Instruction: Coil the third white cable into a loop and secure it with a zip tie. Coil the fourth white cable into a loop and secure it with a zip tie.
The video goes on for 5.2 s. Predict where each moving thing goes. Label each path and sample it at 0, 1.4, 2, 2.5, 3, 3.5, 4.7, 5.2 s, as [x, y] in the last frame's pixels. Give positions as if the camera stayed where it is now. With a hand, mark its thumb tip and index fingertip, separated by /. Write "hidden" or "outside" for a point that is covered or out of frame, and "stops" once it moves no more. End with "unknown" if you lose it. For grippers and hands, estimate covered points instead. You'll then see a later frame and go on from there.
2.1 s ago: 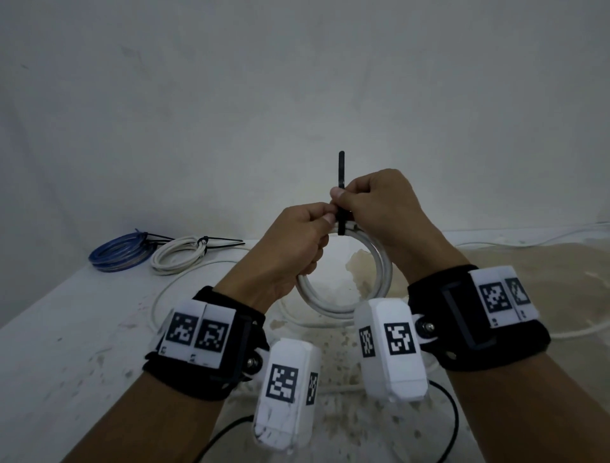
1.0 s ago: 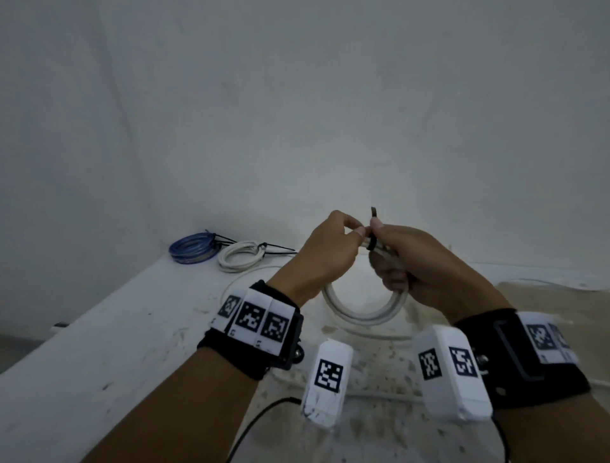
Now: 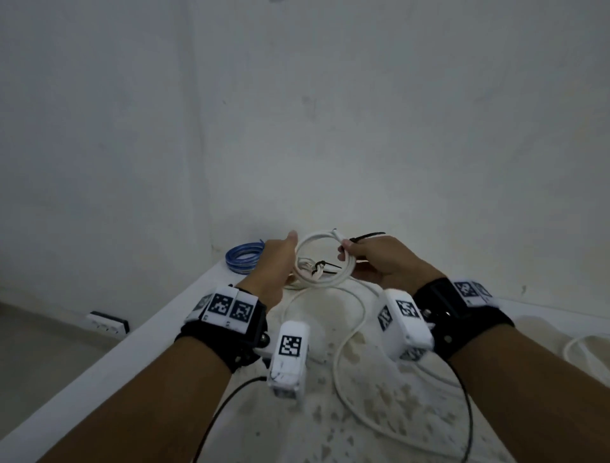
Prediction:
small white cable coil: [323, 259] [315, 273] stops
black zip tie: [363, 237] [346, 263] stops
long white cable: [360, 310] [360, 310] [593, 436] [524, 402] [571, 333] [539, 291] [445, 350] [473, 339]
long white cable: [466, 460] [466, 460] outside outside outside stops
left hand: [295, 234]/[303, 251] [425, 370]/[415, 371] [572, 458]/[573, 457] outside [478, 298]/[459, 296] [439, 279]/[410, 303] [339, 371]/[340, 382] [419, 329]/[410, 362]
right hand: [343, 243]/[340, 254] [474, 379]/[490, 385] [536, 381]/[578, 430] [531, 392]/[544, 404] [588, 342]/outside [598, 370]/[606, 345] [501, 349]/[520, 339] [490, 323]/[486, 368]

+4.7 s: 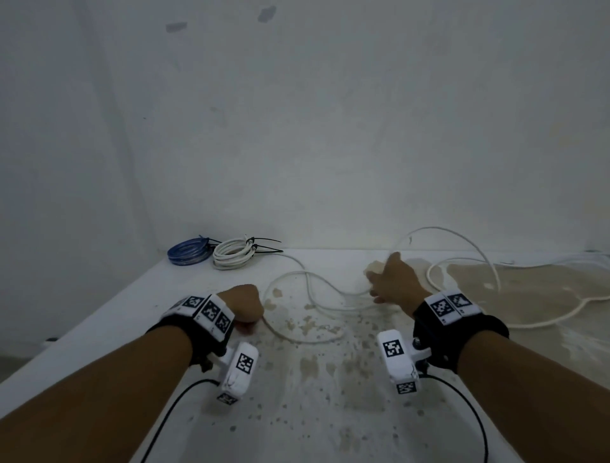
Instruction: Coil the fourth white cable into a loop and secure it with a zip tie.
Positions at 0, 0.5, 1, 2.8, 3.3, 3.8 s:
long white cable: [319, 279] [325, 263] [355, 219] [299, 239] [347, 238] [383, 250]
left hand: [255, 315]/[255, 322] [309, 272]/[305, 297] [298, 252]/[296, 258] [285, 170]/[299, 170] [315, 251]/[303, 257] [340, 261]/[327, 280]
right hand: [367, 276]/[386, 269] [334, 250]/[340, 282] [408, 214]/[406, 242] [324, 170]/[299, 208] [392, 198]/[374, 200] [431, 213]/[431, 222]

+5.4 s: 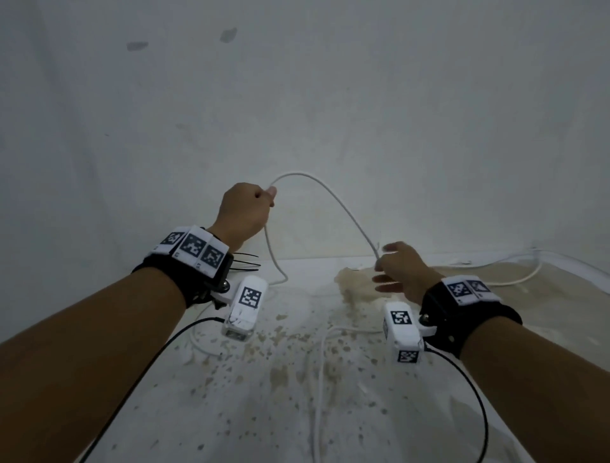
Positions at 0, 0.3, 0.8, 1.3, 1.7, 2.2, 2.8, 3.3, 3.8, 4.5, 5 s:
long white cable: [319, 181] [323, 188] [346, 191] [296, 214] [304, 178] [337, 192] [307, 219] [333, 186] [283, 265] [269, 247] [270, 269]
left hand: [272, 184]/[271, 207] [286, 192]/[281, 214] [358, 222]/[333, 205] [269, 151]/[277, 164] [294, 165]/[297, 173] [361, 202]/[327, 189] [277, 215]/[284, 209] [248, 179]/[260, 172] [291, 180]/[306, 192] [244, 144]/[263, 155] [240, 147]/[260, 158]
right hand: [379, 265]/[381, 254] [354, 269]/[366, 287] [327, 241]/[335, 254] [365, 279]/[364, 277] [301, 254]/[298, 249] [325, 224]/[313, 214] [326, 206]/[316, 233] [431, 135]/[408, 167] [355, 241]/[337, 228] [331, 271]/[320, 268] [318, 321]/[330, 318]

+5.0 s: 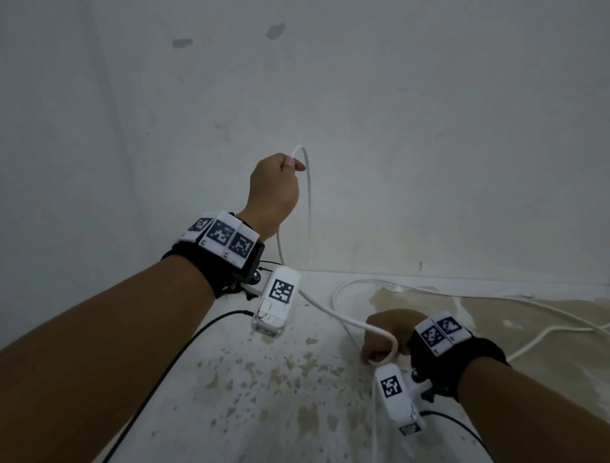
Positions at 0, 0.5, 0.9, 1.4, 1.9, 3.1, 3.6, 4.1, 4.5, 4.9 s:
long white cable: [305, 291] [282, 266] [376, 267] [394, 290] [374, 291] [342, 275] [343, 278] [333, 262] [331, 266] [330, 271]
left hand: [282, 154]/[303, 167] [316, 186]/[327, 199] [368, 272]/[366, 283] [343, 281]/[327, 310] [316, 254]/[327, 256] [342, 214]/[346, 231] [350, 209]/[352, 225] [329, 198]/[335, 224] [336, 204]/[333, 233] [339, 206]/[340, 226]
right hand: [354, 352]/[368, 352] [353, 281]/[353, 285] [398, 217]/[376, 232] [460, 216]/[445, 224] [446, 244]/[423, 248] [379, 217]/[356, 234] [361, 222]/[353, 235] [370, 231]/[359, 247] [357, 222]/[358, 247] [345, 219]/[349, 241]

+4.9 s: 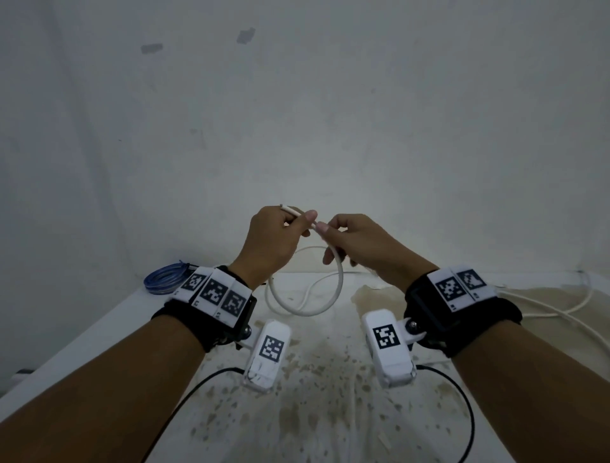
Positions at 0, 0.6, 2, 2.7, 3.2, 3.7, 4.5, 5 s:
long white cable: [305, 272] [310, 273] [369, 209] [352, 230] [333, 243] [326, 255] [330, 260] [324, 280]
left hand: [311, 208]/[313, 227] [304, 208]/[312, 228] [328, 240]/[336, 231] [323, 204]/[334, 216] [314, 203]/[322, 189] [321, 229]/[322, 236] [323, 208]/[329, 229] [342, 234]/[327, 261]
right hand: [317, 220]/[322, 241] [322, 218]/[315, 245] [416, 184]/[401, 201] [388, 214]/[390, 229] [359, 222]/[365, 241] [342, 235]/[353, 249] [344, 203]/[343, 218] [355, 193]/[358, 203]

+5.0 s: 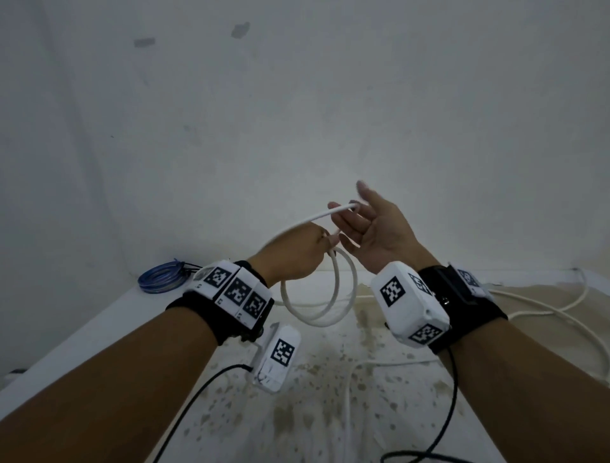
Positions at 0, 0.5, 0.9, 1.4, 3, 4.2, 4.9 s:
long white cable: [319, 279] [308, 276] [314, 267] [301, 227] [363, 206] [333, 224] [323, 238]
left hand: [337, 232]/[322, 259] [318, 227]/[313, 248] [324, 215]/[320, 241] [283, 173]/[288, 202] [330, 236]/[332, 228] [315, 181]/[336, 191] [317, 188]/[333, 200]
right hand: [350, 190]/[353, 200] [326, 216]/[320, 203] [368, 239]/[362, 222] [327, 244]/[327, 269] [409, 175]/[393, 198] [366, 192]/[364, 220] [349, 200]/[344, 223]

